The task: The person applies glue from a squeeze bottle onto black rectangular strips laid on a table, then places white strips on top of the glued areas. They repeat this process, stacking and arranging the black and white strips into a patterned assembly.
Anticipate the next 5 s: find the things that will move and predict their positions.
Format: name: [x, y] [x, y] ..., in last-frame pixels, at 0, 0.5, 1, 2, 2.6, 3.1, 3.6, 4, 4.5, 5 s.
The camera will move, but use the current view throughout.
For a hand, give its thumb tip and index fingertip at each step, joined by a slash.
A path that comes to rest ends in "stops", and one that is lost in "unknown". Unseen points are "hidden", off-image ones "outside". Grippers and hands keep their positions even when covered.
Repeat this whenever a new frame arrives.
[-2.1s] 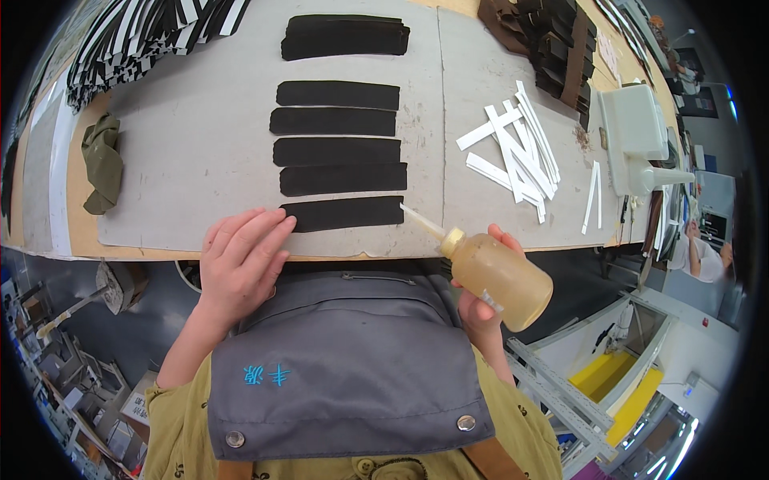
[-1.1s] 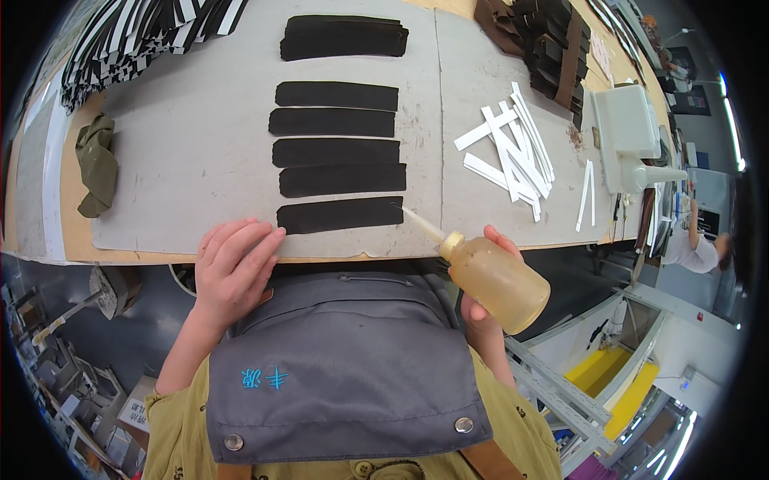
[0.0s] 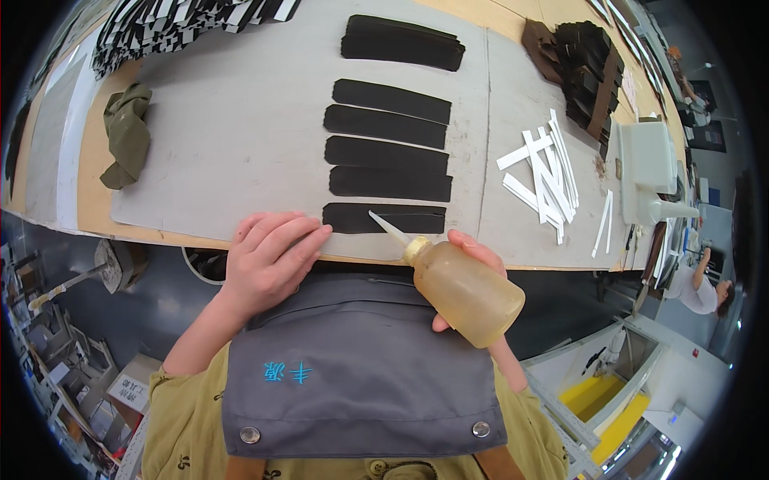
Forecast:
translucent glue squeeze bottle: [465, 290] [430, 293] [521, 299] [428, 285] [536, 265] [513, 273] [465, 264] [427, 265] [523, 277] [488, 269]
left hand: [308, 248]/[326, 230] [308, 249]/[327, 231] [304, 247]/[322, 232] [308, 251]/[327, 235] [312, 217]/[325, 188] [313, 217]/[326, 189] [317, 221]/[331, 194] stops
right hand: [414, 330]/[459, 244] [389, 335]/[415, 245] [475, 340]/[525, 254] [392, 334]/[415, 231] [524, 291]/[541, 221] [468, 299]/[521, 225] [407, 306]/[459, 211] [376, 306]/[417, 211] [472, 309]/[529, 231] [439, 306]/[487, 216]

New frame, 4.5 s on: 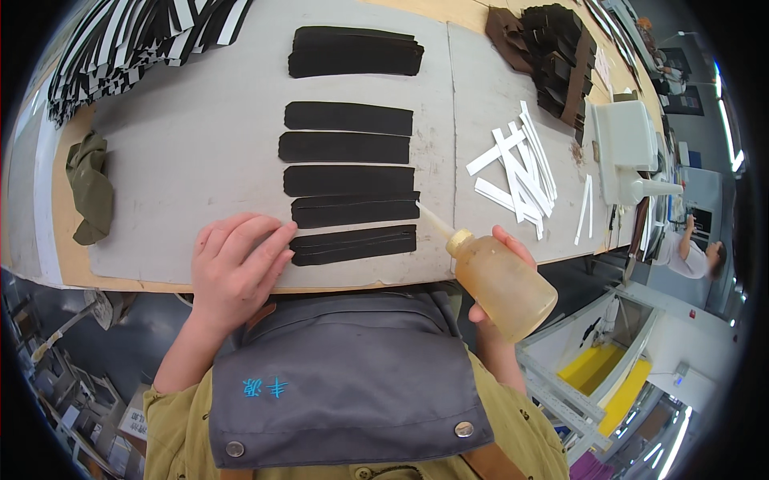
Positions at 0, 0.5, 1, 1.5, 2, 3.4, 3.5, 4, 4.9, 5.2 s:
translucent glue squeeze bottle: [502, 284] [464, 282] [434, 262] [514, 255] [484, 262] [533, 213] [531, 214] stops
black rectangular strip: [350, 118] [350, 118] [350, 118] [350, 118] [350, 118] [350, 118] [350, 118] [354, 118] [346, 100] [346, 100]
left hand: [280, 250]/[290, 227] [283, 253]/[293, 229] [287, 256]/[292, 226] [278, 236]/[282, 188] [273, 231]/[281, 193] [314, 169]/[331, 146] [316, 165]/[331, 139] [326, 143]/[341, 121] [328, 187]/[339, 141] [329, 214]/[329, 138]
right hand: [452, 322]/[505, 234] [418, 325]/[460, 227] [403, 322]/[429, 193] [495, 282]/[520, 209] [432, 298]/[493, 210] [563, 244]/[520, 181] [562, 243]/[517, 179] [560, 239]/[509, 175] stops

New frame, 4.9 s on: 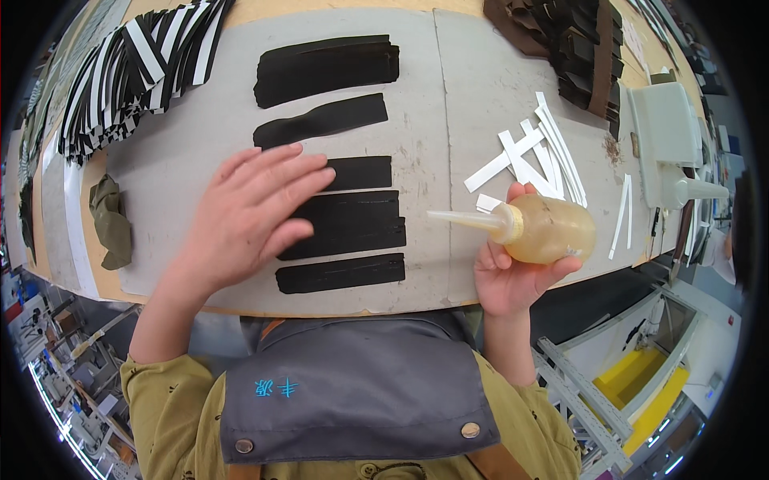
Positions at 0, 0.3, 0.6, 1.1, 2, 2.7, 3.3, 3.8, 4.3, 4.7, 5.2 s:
translucent glue squeeze bottle: [543, 229] [544, 227] [543, 228] [546, 227] [495, 287] [431, 288] [418, 264] [499, 247] [459, 250] [375, 255] [390, 275]
left hand: [305, 218]/[316, 167] [315, 242]/[311, 163] [285, 226]/[301, 179] [336, 277]/[335, 205] [263, 260]/[268, 224] [270, 260]/[269, 229] [262, 256]/[266, 220] [255, 229]/[260, 192] [257, 233]/[263, 197] stops
right hand: [582, 268]/[523, 182] [583, 263]/[522, 181] [584, 261]/[523, 183] [586, 264]/[523, 181] [439, 324]/[505, 225] [369, 334]/[428, 223] [375, 330]/[424, 185] [457, 281]/[514, 185] [394, 289]/[474, 190] [323, 305]/[367, 190] [343, 316]/[388, 213]

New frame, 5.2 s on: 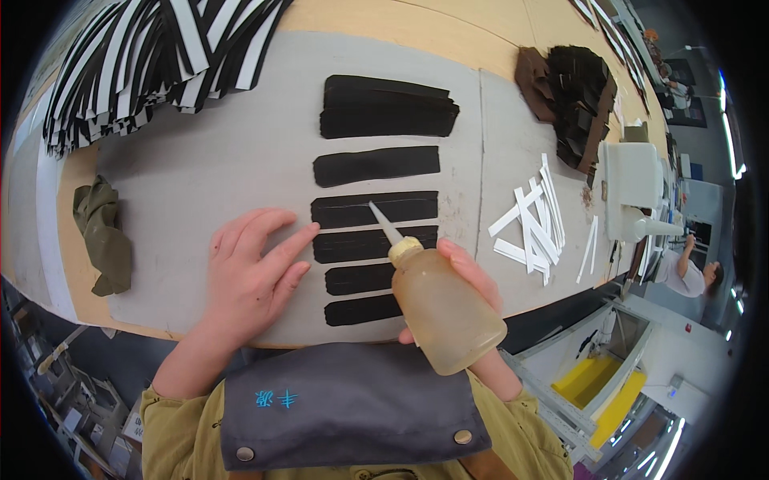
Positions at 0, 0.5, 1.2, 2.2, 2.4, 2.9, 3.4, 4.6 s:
translucent glue squeeze bottle: [445, 307] [504, 290] [423, 288] [520, 246] [512, 250] [477, 249] [417, 253] [491, 245]
left hand: [294, 262]/[308, 229] [294, 263]/[304, 234] [301, 265]/[311, 233] [303, 220]/[308, 179] [290, 218]/[299, 183] [288, 219]/[302, 186] [291, 220]/[309, 187] [290, 219]/[307, 193]
right hand: [393, 343]/[449, 258] [461, 318]/[511, 239] [382, 342]/[426, 218] [505, 272]/[520, 198] [486, 273]/[511, 201] [431, 283]/[477, 196] [355, 294]/[406, 188] [464, 275]/[488, 196]

